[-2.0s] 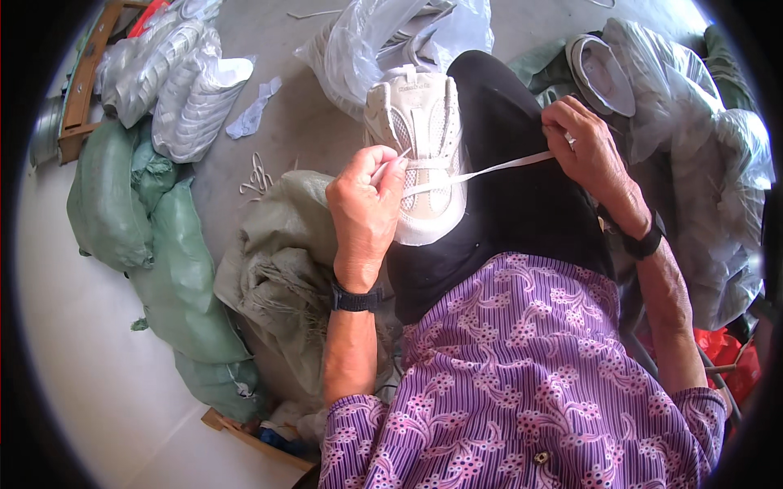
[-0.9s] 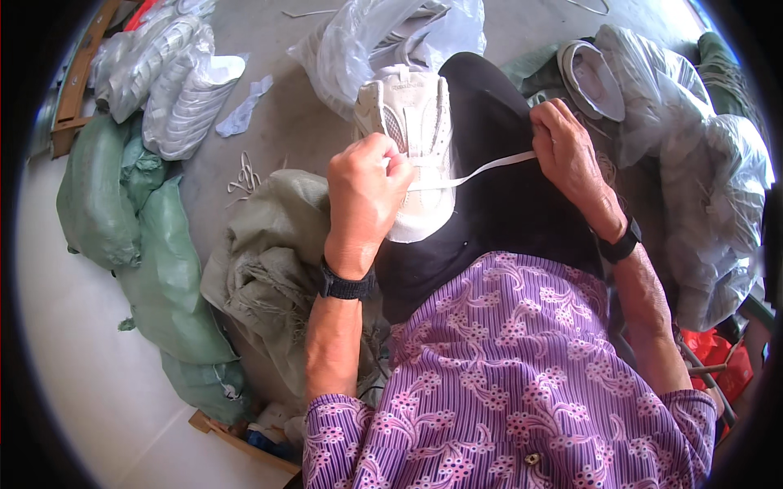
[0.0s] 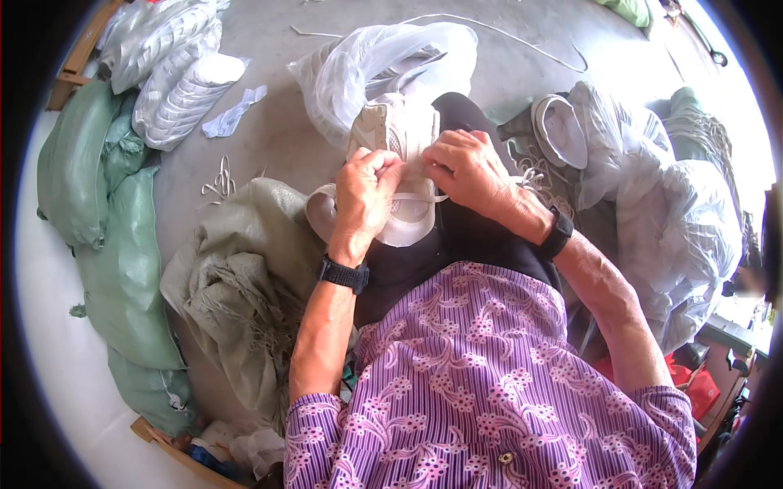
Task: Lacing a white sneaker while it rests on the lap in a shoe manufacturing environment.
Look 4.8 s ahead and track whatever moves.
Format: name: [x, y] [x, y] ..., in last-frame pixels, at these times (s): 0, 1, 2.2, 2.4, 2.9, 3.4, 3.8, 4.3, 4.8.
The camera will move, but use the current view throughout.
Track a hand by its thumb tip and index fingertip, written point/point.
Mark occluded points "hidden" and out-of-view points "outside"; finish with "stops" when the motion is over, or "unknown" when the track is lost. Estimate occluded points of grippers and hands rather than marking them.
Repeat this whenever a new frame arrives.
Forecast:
white sneaker: [400, 165] [388, 153] [392, 161] [392, 161] [392, 161] [392, 161] [397, 164] stops
white shoelace: [414, 197] [441, 181] [292, 211] [281, 215] [276, 233] [407, 165] [398, 165] stops
left hand: [399, 166]/[396, 167] [431, 196]/[426, 189] [94, 341]/[92, 335] [91, 356]/[90, 352] [97, 380]/[95, 375] [164, 222]/[178, 211] [312, 147]/[321, 152] [364, 152]/[364, 159] [359, 155]/[364, 168]
right hand: [431, 169]/[431, 165] [451, 165]/[452, 155] [513, 102]/[506, 100] [494, 84]/[484, 81] [504, 79]/[493, 72] [597, 178]/[592, 171] [442, 157]/[443, 154] [432, 170]/[434, 167] [436, 172]/[437, 168]

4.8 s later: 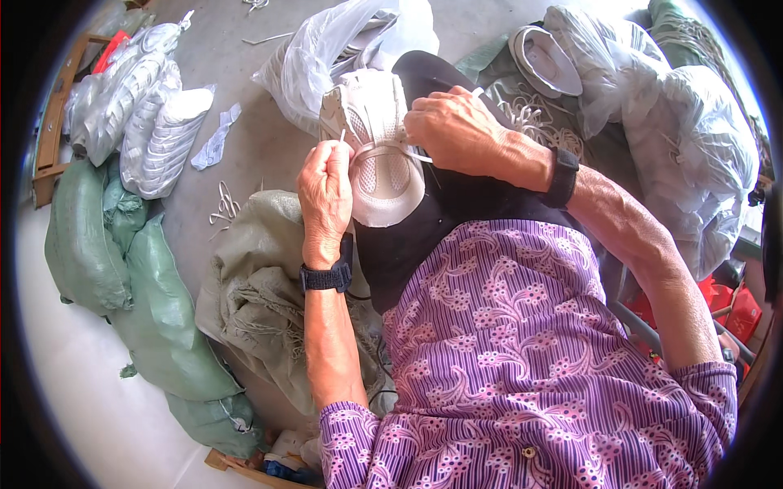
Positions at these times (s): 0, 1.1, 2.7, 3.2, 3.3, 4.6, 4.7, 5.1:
white sneaker: [378, 147] [373, 150] [356, 167] [341, 175] [340, 174] [348, 159] [351, 158] [374, 150]
white shoelace: [383, 145] [381, 151] [385, 157] [371, 157] [370, 157] [398, 146] [396, 148] [405, 149]
left hand: [337, 145]/[347, 156] [352, 153]/[343, 171] [356, 161]/[351, 143] [366, 166]/[350, 154] [365, 165]/[348, 155] [361, 162]/[346, 158] [359, 158]/[347, 157] [391, 134]/[392, 131]
right hand: [422, 139]/[422, 134] [407, 145]/[407, 139] [392, 131]/[380, 130] [376, 140]/[368, 138] [372, 144]/[365, 142] [380, 78]/[369, 74] [382, 59]/[375, 54] [422, 146]/[421, 144]

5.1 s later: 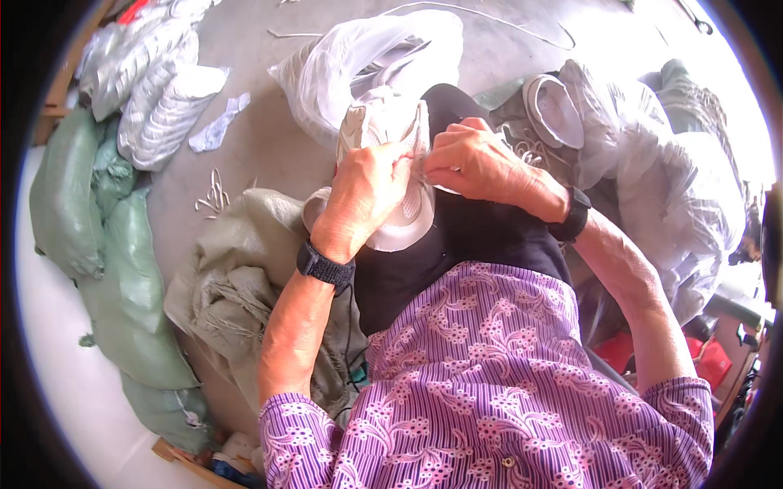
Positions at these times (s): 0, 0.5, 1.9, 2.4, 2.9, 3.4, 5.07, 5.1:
white sneaker: [394, 171] [394, 175] [398, 167] [395, 173] [389, 176] [378, 178] [393, 181] [393, 179]
white shoelace: [420, 175] [410, 176] [421, 174] [418, 178] [405, 174] [408, 195] [418, 181] [418, 180]
left hand: [410, 158]/[409, 155] [405, 162]/[407, 160] [391, 126]/[388, 116] [396, 122]/[395, 122] [390, 190]/[346, 148] [406, 213]/[349, 158] [382, 207]/[389, 197] [379, 207]/[388, 198]
right hand: [436, 175]/[435, 174] [425, 180]/[419, 157] [418, 109]/[413, 111] [402, 112]/[392, 117] [378, 135]/[368, 145] [507, 80]/[486, 70] [414, 143]/[413, 134] [413, 143]/[413, 134]

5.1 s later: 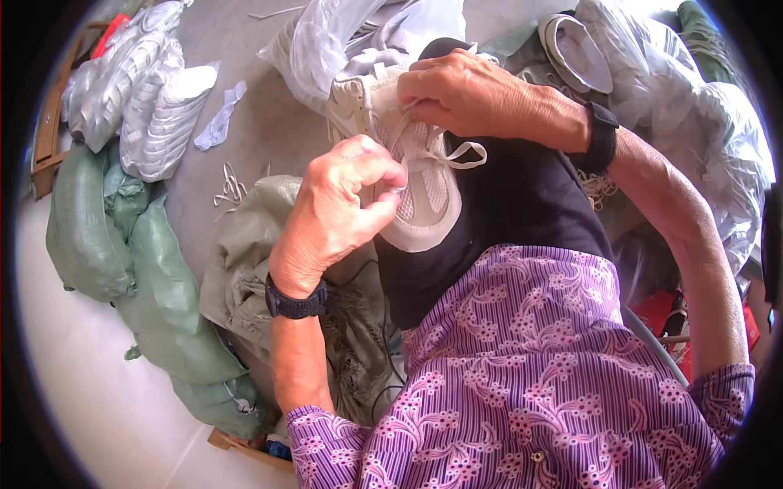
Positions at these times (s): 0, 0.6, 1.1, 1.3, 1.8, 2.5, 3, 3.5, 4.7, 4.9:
white shoelace: [431, 154] [420, 154] [415, 155] [410, 159] [423, 152] [428, 150] [414, 156] [418, 154] [405, 136] [412, 136]
left hand: [390, 192]/[398, 181] [375, 159]/[364, 164] [358, 186]/[348, 190] [355, 178]/[344, 176] [374, 165]/[365, 167] [403, 144]/[401, 137] [337, 161]/[336, 163] [390, 161]/[384, 159] [408, 170]/[366, 131] [394, 133]/[385, 125]
right hand: [420, 110]/[418, 100] [430, 85]/[434, 79] [428, 90]/[432, 83] [424, 96]/[428, 87] [449, 50]/[454, 45] [454, 99]/[452, 86] [452, 107]/[455, 98] [455, 119]/[455, 105] [448, 47]/[450, 42] [427, 100]/[426, 95]

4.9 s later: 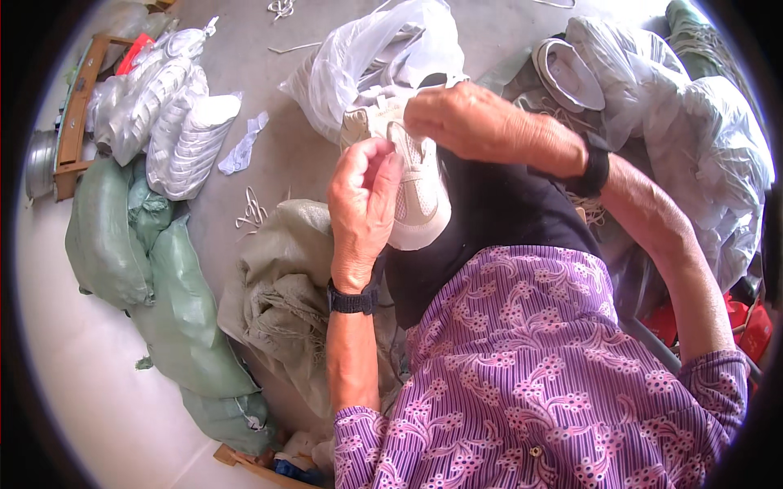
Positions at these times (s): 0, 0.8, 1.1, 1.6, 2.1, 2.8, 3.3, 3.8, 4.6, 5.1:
white sneaker: [403, 169] [406, 171] [404, 172] [398, 176] [400, 173] [364, 191] [383, 195] [383, 195] [417, 167] [406, 170]
white shoelace: [412, 159] [411, 151] [412, 158] [402, 149] [376, 99] outside hidden [410, 152] [376, 181] [381, 178]
left hand: [396, 156]/[389, 150] [398, 159]/[397, 159] [399, 161]/[398, 160] [397, 176]/[383, 173] [412, 196]/[374, 181] [308, 108]/[327, 87] unknown
right hand: [424, 128]/[423, 124] [422, 160]/[415, 148] [421, 165]/[418, 158] [420, 116]/[414, 112] outside unknown

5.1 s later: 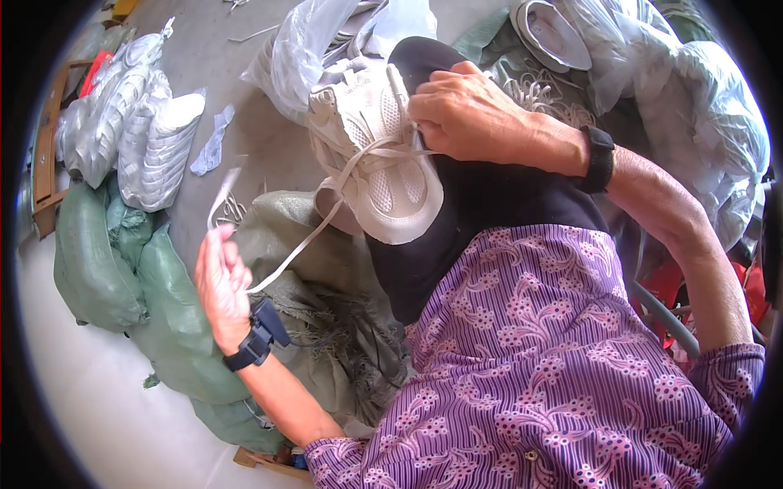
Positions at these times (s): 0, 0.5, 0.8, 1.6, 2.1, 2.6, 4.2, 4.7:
white sneaker: [380, 153] [377, 154] [377, 154] [378, 172] [378, 172] [371, 159] [378, 157] [384, 153]
white shoelace: [355, 161] [355, 161] [356, 159] [348, 164] [349, 169] [367, 156] [395, 147] [418, 154]
left hand: [207, 235]/[225, 231] [273, 178]/[296, 175] [284, 178]/[305, 177] [323, 195]/[343, 182] [355, 183]/[356, 169] [342, 159]/[344, 160] [350, 150]/[355, 159] [384, 128]/[382, 123]
right hand: [430, 128]/[431, 123] [430, 122]/[433, 123] [432, 124]/[440, 124] [371, 133]/[350, 121] [356, 176]/[342, 153] [378, 131]/[367, 127] [384, 78]/[389, 78] [423, 128]/[423, 123]

